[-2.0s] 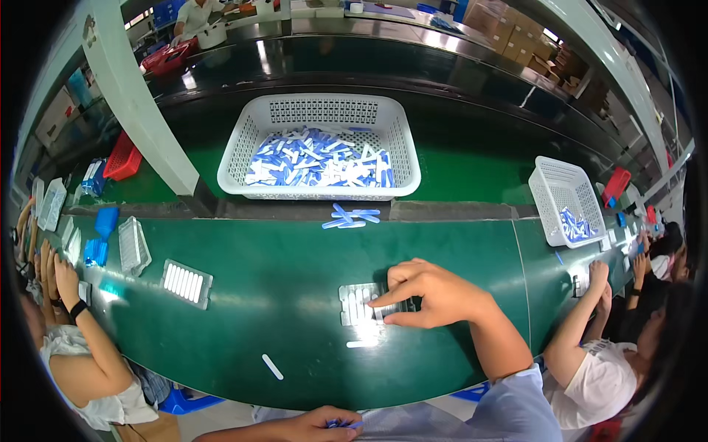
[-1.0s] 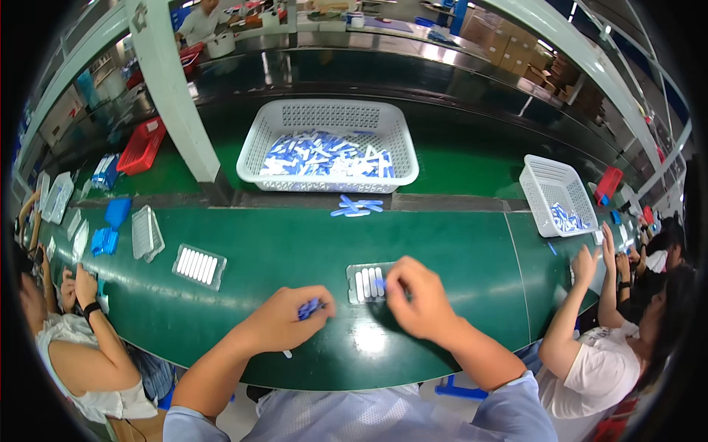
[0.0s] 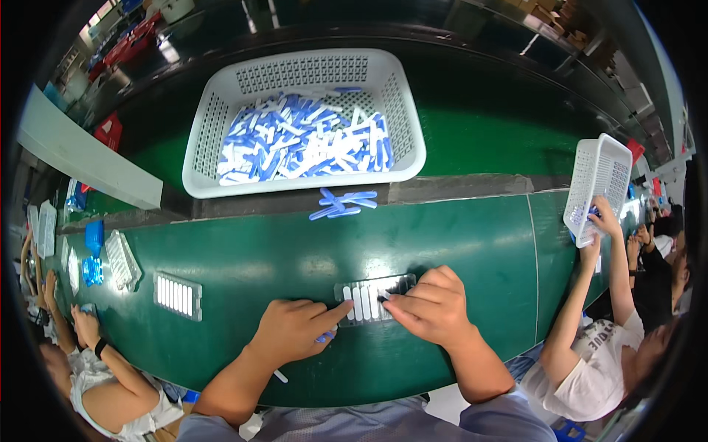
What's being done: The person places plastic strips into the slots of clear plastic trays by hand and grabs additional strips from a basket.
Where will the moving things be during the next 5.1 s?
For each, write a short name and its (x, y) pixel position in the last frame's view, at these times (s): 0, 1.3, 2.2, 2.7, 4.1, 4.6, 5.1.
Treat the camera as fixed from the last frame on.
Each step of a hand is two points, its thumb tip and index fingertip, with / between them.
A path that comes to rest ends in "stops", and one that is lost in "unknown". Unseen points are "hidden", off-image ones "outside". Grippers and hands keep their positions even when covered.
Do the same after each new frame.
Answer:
bunch of blue and white strips: (326, 336) (286, 286) (287, 280) (314, 327) (342, 368) (331, 361) (350, 371)
left hand: (328, 325)/(351, 305) (310, 282)/(319, 277) (310, 272)/(319, 273) (339, 323)/(347, 322) (364, 357)/(371, 359) (351, 362)/(357, 340) (377, 380)/(388, 360)
right hand: (393, 303)/(400, 302) (390, 296)/(402, 265) (397, 286)/(406, 268) (382, 333)/(390, 302) (357, 382)/(337, 364) (362, 393)/(342, 344) (378, 360)/(373, 353)

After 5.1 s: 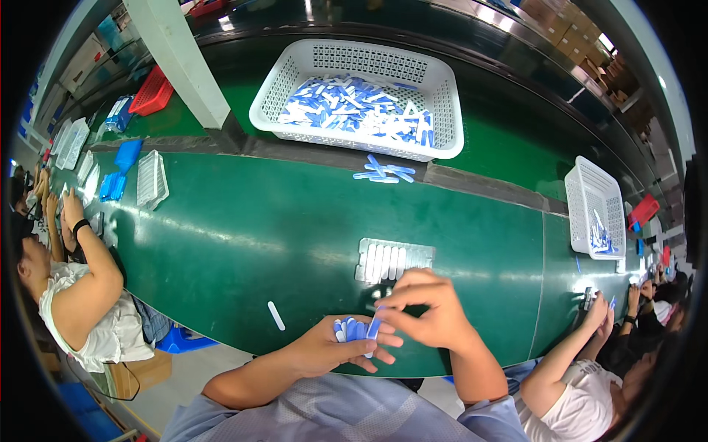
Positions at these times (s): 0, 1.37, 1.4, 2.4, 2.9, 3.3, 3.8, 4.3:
bunch of blue and white strips: (352, 330) (346, 323) (346, 323) (350, 304) (306, 303) (314, 306) (336, 315) (363, 323)
blue and white plastic strip: (375, 325) (407, 264) stops
blue and white plastic strip: hidden hidden hidden (461, 246) (424, 266) (415, 266) stops
blue and white plastic strip: hidden hidden hidden hidden hidden (346, 299) (432, 256) (433, 252)
left hand: (378, 343)/(391, 329) (370, 332)/(383, 326) (370, 332)/(383, 326) (380, 303)/(389, 304) (329, 297)/(340, 297) (338, 302)/(349, 301) (364, 317)/(374, 315) (380, 320)/(389, 297)
right hand: (384, 321)/(382, 311) (415, 290)/(414, 274) (416, 289)/(415, 272) (484, 241)/(479, 248) (434, 265)/(438, 268) (417, 292)/(413, 277) (449, 262)/(448, 253) (449, 260)/(449, 251)

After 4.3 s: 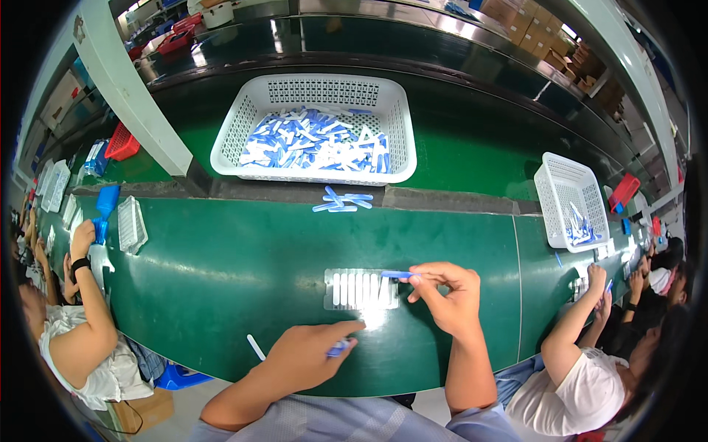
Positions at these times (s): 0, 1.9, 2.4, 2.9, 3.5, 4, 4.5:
clear plastic slotted tray: (361, 290) (361, 290) (361, 290) (325, 276) (242, 255) stops
bunch of blue and white strips: (337, 348) hidden hidden hidden (155, 349) (140, 203) hidden
blue and white plastic strip: (256, 347) (256, 347) (256, 347) (256, 347) (256, 347) (317, 342) (383, 330)
blue and white plastic strip: (398, 274) (271, 254) stops
right hand: (415, 280)/(413, 271) (410, 253)/(411, 246) (400, 284)/(401, 255) (362, 299)/(364, 254) (265, 353)/(260, 332) (325, 349)/(326, 346) (392, 336)/(395, 333)

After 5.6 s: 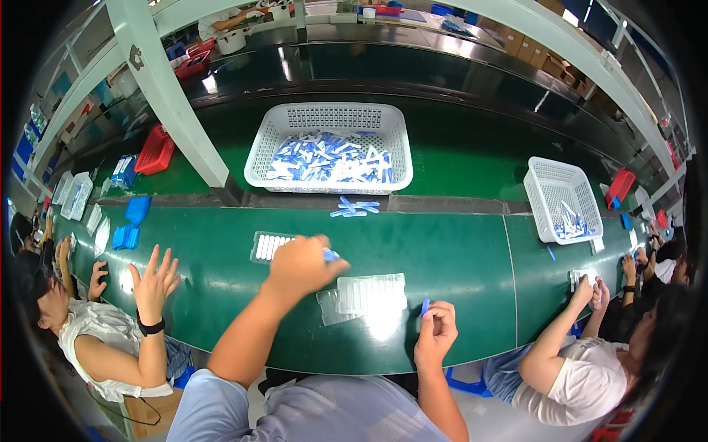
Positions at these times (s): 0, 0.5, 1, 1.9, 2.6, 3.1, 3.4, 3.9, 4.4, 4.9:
bunch of blue and white strips: (330, 255) (214, 240) (349, 298) (339, 315) (321, 300) (250, 269) (275, 267) (306, 298) (291, 339) (284, 318)
blue and white plastic strip: (425, 308) (417, 307) (417, 307) (378, 296) (375, 286) (410, 256) (390, 250) (381, 318) (351, 313) (309, 288)
clear plastic slotted tray: (334, 307) (334, 307) (370, 295) (352, 301) (346, 303) (280, 272) (306, 276) (334, 300) (319, 287) (319, 287)
clear plastic slotted tray: (372, 294) (372, 294) (381, 290) (360, 308) (358, 299) (391, 268) (374, 259) (382, 260) stops
clear plastic slotted tray: hidden hidden hidden hidden (352, 319) (352, 319) (352, 319) (391, 306) (396, 298) (396, 298)
left hand: (342, 267)/(326, 251) (219, 247)/(214, 235) (360, 317)/(352, 273) (362, 327)/(334, 323) (336, 324)/(332, 282) (272, 294)/(268, 256) (290, 296)/(296, 254) (317, 320)/(321, 280) (307, 341)/(324, 331) (297, 319)/(311, 309)
right hand: (426, 314)/(428, 314) (418, 314)/(421, 313) (418, 313)/(420, 313) (385, 296)/(379, 300) (387, 289)/(387, 289) (420, 263)/(423, 258) (402, 259)/(405, 252) (394, 323)/(395, 321) (368, 316)/(366, 317) (323, 286)/(317, 273)

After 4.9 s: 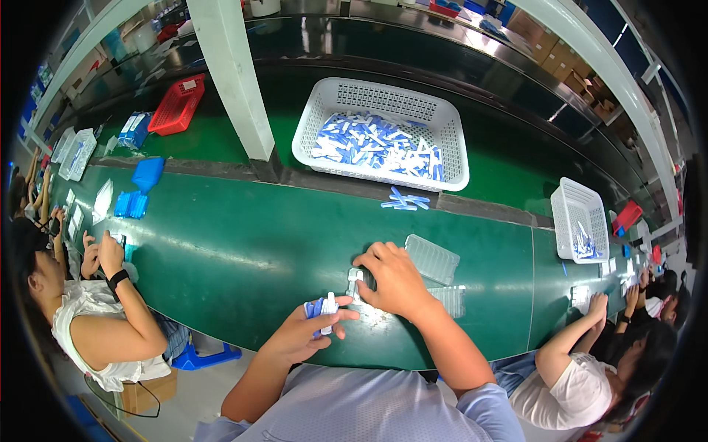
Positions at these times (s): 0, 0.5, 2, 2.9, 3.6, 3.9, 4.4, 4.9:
bunch of blue and white strips: (321, 311) (331, 315) (320, 314) (330, 319) (331, 319) (326, 319) (327, 321) (333, 322)
blue and white plastic strip: hidden (353, 307) (364, 288) stops
blue and white plastic strip: hidden hidden hidden (353, 313) (371, 299) (375, 295) (371, 287) (373, 286)
left hand: (338, 313)/(348, 302) (346, 319)/(353, 303) (335, 321)/(344, 304) (347, 320)/(355, 319) (348, 322)/(354, 315) (341, 321)/(347, 315) (341, 324)/(347, 316) (347, 323)/(353, 316)
right hand: (366, 279)/(361, 265) (356, 313)/(354, 300) (370, 281)/(364, 260) (372, 313)/(365, 296) (385, 292)/(381, 294) (390, 290)/(385, 292) (374, 308)/(376, 301) (377, 301)/(375, 294)

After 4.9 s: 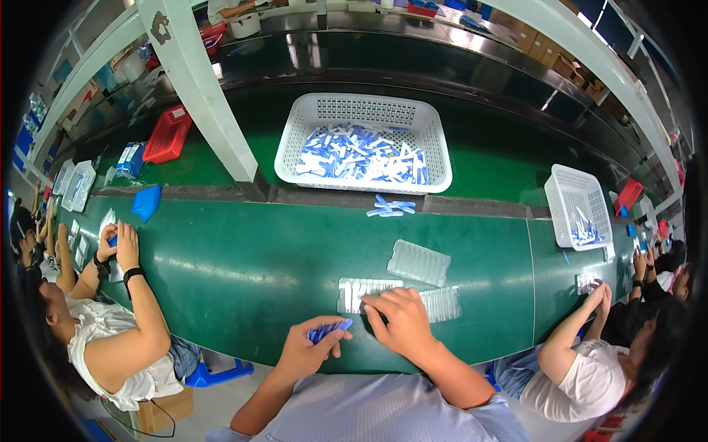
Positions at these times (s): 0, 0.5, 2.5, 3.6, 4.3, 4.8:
bunch of blue and white strips: (327, 330) (333, 320) (341, 336) (321, 328) (315, 328) (333, 339)
blue and white plastic strip: hidden (386, 301) (367, 295) stops
blue and white plastic strip: hidden hidden (366, 333) (373, 311) (381, 304) (384, 297)
left hand: (341, 331)/(347, 324) (337, 320)/(348, 300) (358, 338)/(370, 338) (336, 324)/(346, 324) (332, 323)/(337, 325) (345, 339)/(343, 336)
right hand: (369, 308)/(366, 301) (401, 296)/(403, 303) (385, 330)/(369, 326) (380, 319)/(377, 306) (395, 305)/(392, 305) (395, 293)/(392, 292)

